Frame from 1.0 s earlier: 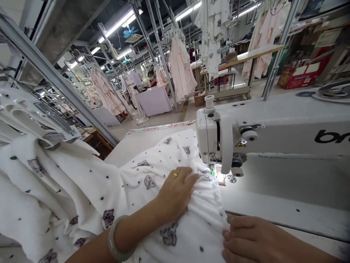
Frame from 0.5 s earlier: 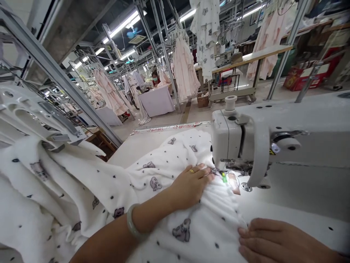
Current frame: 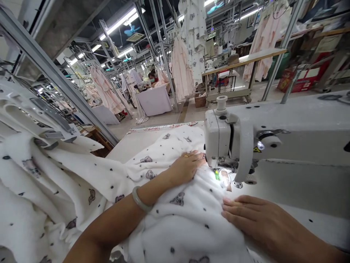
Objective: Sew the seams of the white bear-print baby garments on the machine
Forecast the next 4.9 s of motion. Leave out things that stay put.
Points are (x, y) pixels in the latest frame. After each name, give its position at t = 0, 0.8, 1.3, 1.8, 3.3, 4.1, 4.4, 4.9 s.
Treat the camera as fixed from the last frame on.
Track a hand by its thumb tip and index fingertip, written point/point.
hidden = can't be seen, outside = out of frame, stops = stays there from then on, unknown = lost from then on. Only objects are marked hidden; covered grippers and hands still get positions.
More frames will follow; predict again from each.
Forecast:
left hand: (195, 166)/(202, 168) (203, 194)/(214, 185) (202, 174)/(211, 173) (230, 221)/(219, 199) (204, 199)/(216, 192) (214, 196)/(214, 196) (212, 194)/(218, 197) (214, 197)/(217, 200)
right hand: (240, 219)/(221, 216) (237, 214)/(222, 217) (232, 202)/(215, 194) (234, 193)/(232, 196) (236, 213)/(228, 219) (233, 216)/(231, 223) (232, 216)/(234, 225) (233, 216)/(236, 226)

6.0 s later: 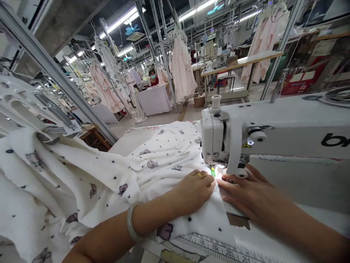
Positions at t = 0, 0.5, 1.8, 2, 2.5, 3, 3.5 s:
left hand: (207, 186)/(212, 184) (204, 197)/(207, 197) (202, 184)/(210, 185) (207, 194)/(208, 194) (207, 191)/(210, 190) (211, 197)/(214, 198) (210, 201)/(214, 199)
right hand: (227, 191)/(220, 189) (227, 217)/(219, 216) (222, 225)/(213, 226) (222, 225)/(214, 228) (225, 213)/(220, 220) (228, 205)/(233, 214) (225, 209)/(229, 215)

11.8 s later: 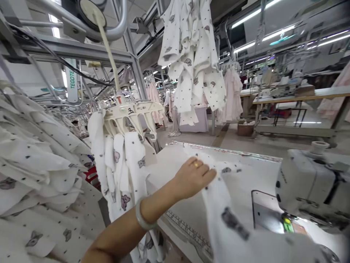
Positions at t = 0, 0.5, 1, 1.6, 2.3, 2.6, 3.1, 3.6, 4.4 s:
small ruffled bear-print fabric panel: (232, 219) (220, 232) (229, 244) (234, 246) (240, 253) (240, 250) (238, 244) (238, 245) (239, 247)
left hand: (205, 174)/(210, 179) (233, 185)/(241, 187) (263, 246)/(291, 253) (271, 238)/(290, 251) (271, 239)/(292, 247) (272, 234)/(293, 243) (270, 227)/(288, 236) (260, 217)/(286, 230) (251, 205)/(259, 206)

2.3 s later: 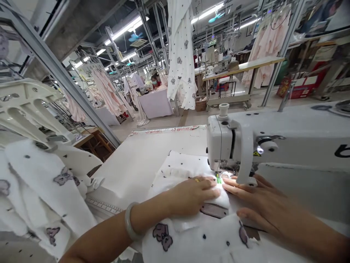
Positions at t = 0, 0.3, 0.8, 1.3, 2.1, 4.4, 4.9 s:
small ruffled bear-print fabric panel: (186, 219) (185, 217) (185, 211) (186, 211) (185, 215) (191, 205) (194, 200)
left hand: (206, 195)/(219, 194) (207, 190)/(220, 191) (207, 185)/(218, 186) (201, 180)/(217, 181) (193, 174)/(199, 172) (207, 184)/(218, 187) (202, 180)/(215, 179)
right hand: (235, 209)/(221, 186) (235, 207)/(223, 191) (233, 207)/(220, 188) (237, 226)/(231, 214) (225, 200)/(222, 193) unknown

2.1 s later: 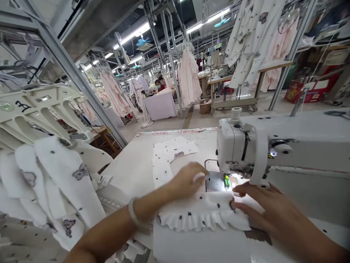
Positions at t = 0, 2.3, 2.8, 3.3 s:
small ruffled bear-print fabric panel: (194, 216) (199, 207) (202, 202) (196, 194)
left hand: (202, 176)/(208, 174) (215, 186)/(227, 190) (210, 182)/(224, 182) (175, 160)/(175, 154)

